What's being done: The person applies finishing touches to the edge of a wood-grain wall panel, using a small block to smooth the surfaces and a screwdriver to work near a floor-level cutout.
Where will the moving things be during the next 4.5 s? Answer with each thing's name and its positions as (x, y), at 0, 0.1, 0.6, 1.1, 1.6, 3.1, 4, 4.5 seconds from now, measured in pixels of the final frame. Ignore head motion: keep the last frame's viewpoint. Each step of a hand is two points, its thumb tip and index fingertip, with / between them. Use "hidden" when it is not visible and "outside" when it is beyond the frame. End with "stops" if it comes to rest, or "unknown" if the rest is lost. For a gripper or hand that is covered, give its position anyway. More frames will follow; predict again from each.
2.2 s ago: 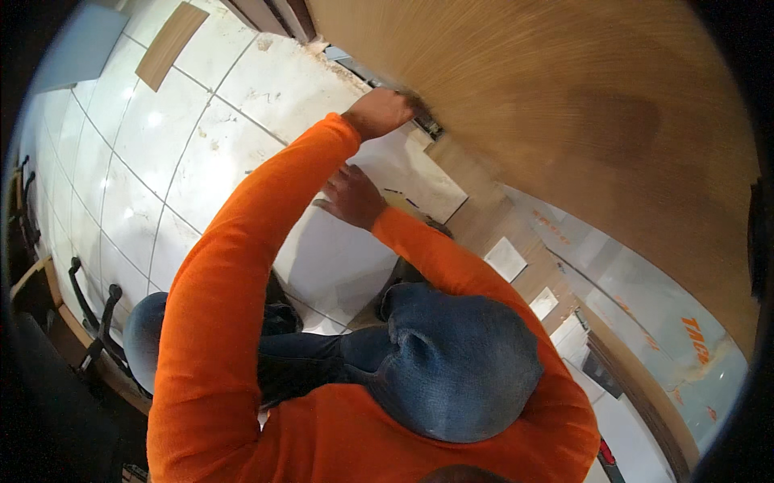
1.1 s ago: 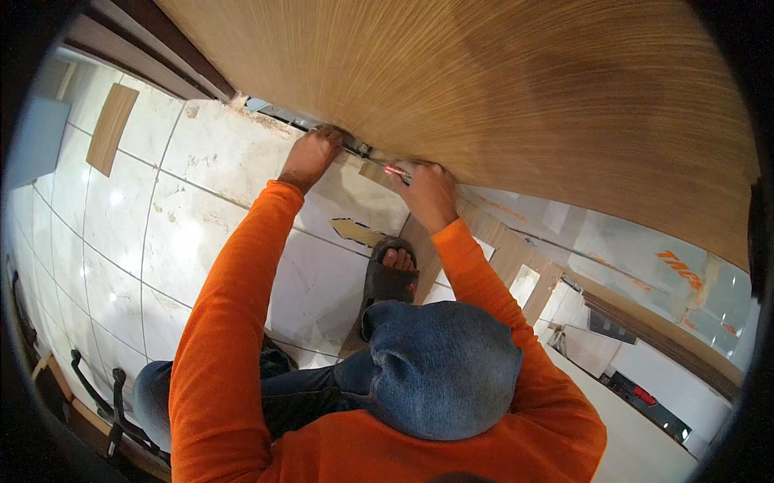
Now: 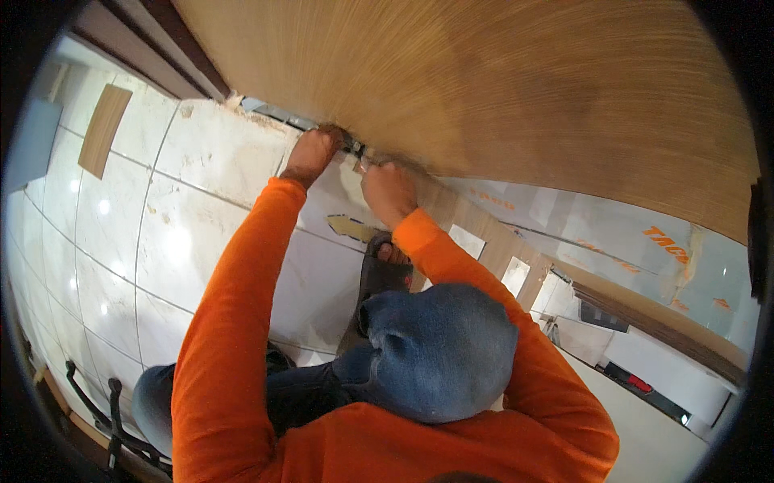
red and black handled screwdriver: (362, 167) (368, 158) (334, 221) (294, 273) stops
small silver wrench: (345, 147) (343, 149) (319, 153) (370, 192) (366, 163) (367, 160) (345, 163) (331, 166)
left hand: (332, 143)/(335, 139) (334, 145)/(335, 143) (323, 156)/(320, 151) (371, 197)/(368, 190) (338, 184)/(336, 184) (356, 168)/(375, 170) (297, 149)/(309, 139) (321, 165)/(335, 163)
right hand: (365, 175)/(370, 175) (377, 173)/(380, 168) (352, 223)/(352, 210) (374, 170)/(365, 177) (372, 170)/(374, 154) (368, 161)/(372, 161) (305, 156)/(301, 147) (333, 172)/(331, 163)

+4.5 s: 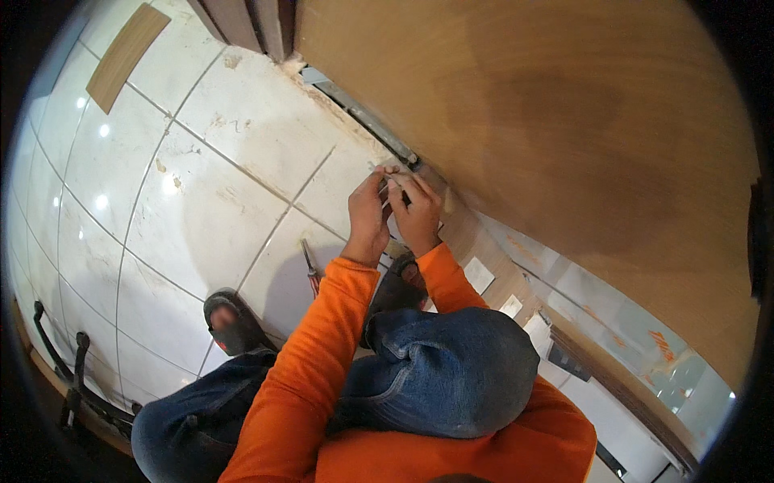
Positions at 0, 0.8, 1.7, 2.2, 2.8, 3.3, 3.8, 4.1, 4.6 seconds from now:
small silver wrench: (387, 174) (361, 132) (361, 122) (425, 175) (417, 173) (410, 173) (413, 171) (314, 111) (421, 185)
left hand: (376, 169)/(390, 171) (300, 199)/(232, 150) (305, 205)/(232, 153) (298, 201)/(231, 149) (287, 186)/(233, 147) (402, 171)/(413, 178) (410, 172)/(426, 166) (318, 122)/(340, 115) (411, 181)/(423, 186)
right hand: (391, 183)/(390, 172) (354, 137)/(356, 129) (360, 122)/(364, 118) (429, 181)/(430, 176) (419, 178)/(415, 174) (418, 180)/(420, 177) (420, 181)/(422, 179) (324, 133)/(328, 129) (428, 191)/(430, 181)

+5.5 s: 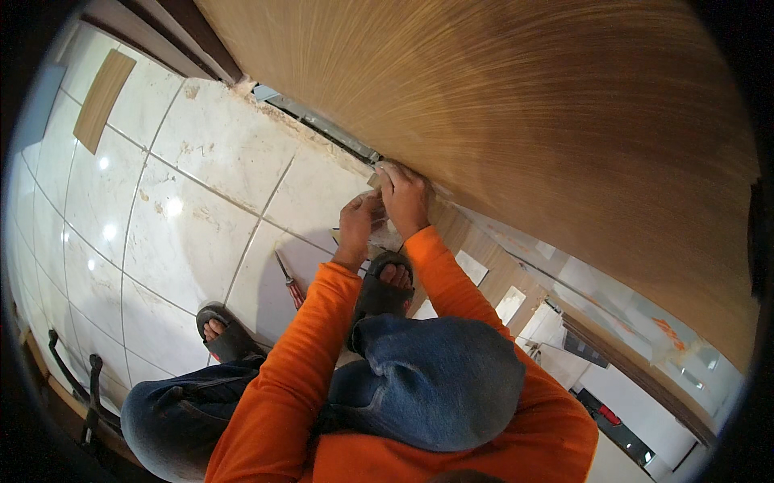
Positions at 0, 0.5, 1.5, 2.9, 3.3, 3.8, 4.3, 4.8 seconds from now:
small silver wrench: (381, 170) (384, 168) (384, 167) (398, 178) (389, 179) (387, 174) (362, 164) (390, 176)
left hand: (374, 195)/(384, 195) (369, 192)/(378, 191) (378, 167)/(400, 162) (384, 209)/(394, 205) (369, 207)/(379, 205) (381, 194)/(391, 192) (360, 171)/(379, 162) (377, 202)/(390, 199)
right hand: (385, 171)/(386, 165) (392, 177)/(392, 167) (389, 173)/(394, 171) (403, 184)/(403, 176) (393, 180)/(394, 173) (390, 178)/(387, 170) (364, 170)/(365, 163) (399, 182)/(396, 176)

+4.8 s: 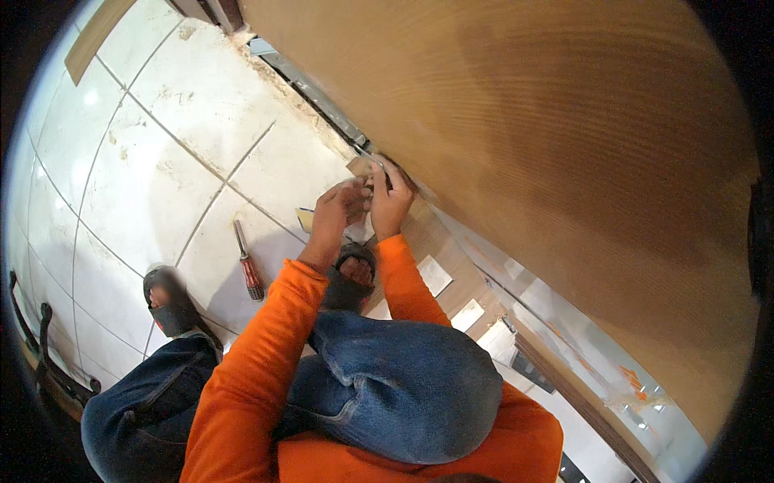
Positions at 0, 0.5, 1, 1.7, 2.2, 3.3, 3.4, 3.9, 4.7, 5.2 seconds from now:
small silver wrench: (369, 158) (364, 155) (336, 135) (371, 161) (369, 160) (369, 161) (367, 160) (363, 154) (359, 145) (324, 147)
left hand: (348, 183)/(363, 183) (341, 187)/(356, 187) (343, 173)/(359, 175) (306, 161)/(318, 159) (304, 163)/(318, 163) (347, 181)/(358, 183) (346, 181)/(357, 183) (346, 181)/(356, 185) (357, 142)/(376, 139) (281, 110)/(282, 100)
right hand: (377, 167)/(375, 159) (368, 158)/(370, 151) (339, 138)/(342, 132) (379, 168)/(381, 161) (372, 164)/(374, 159) (376, 165)/(374, 157) (373, 163)/(372, 156) (365, 160)/(367, 153) (365, 155)/(367, 150) (247, 101)/(249, 96)

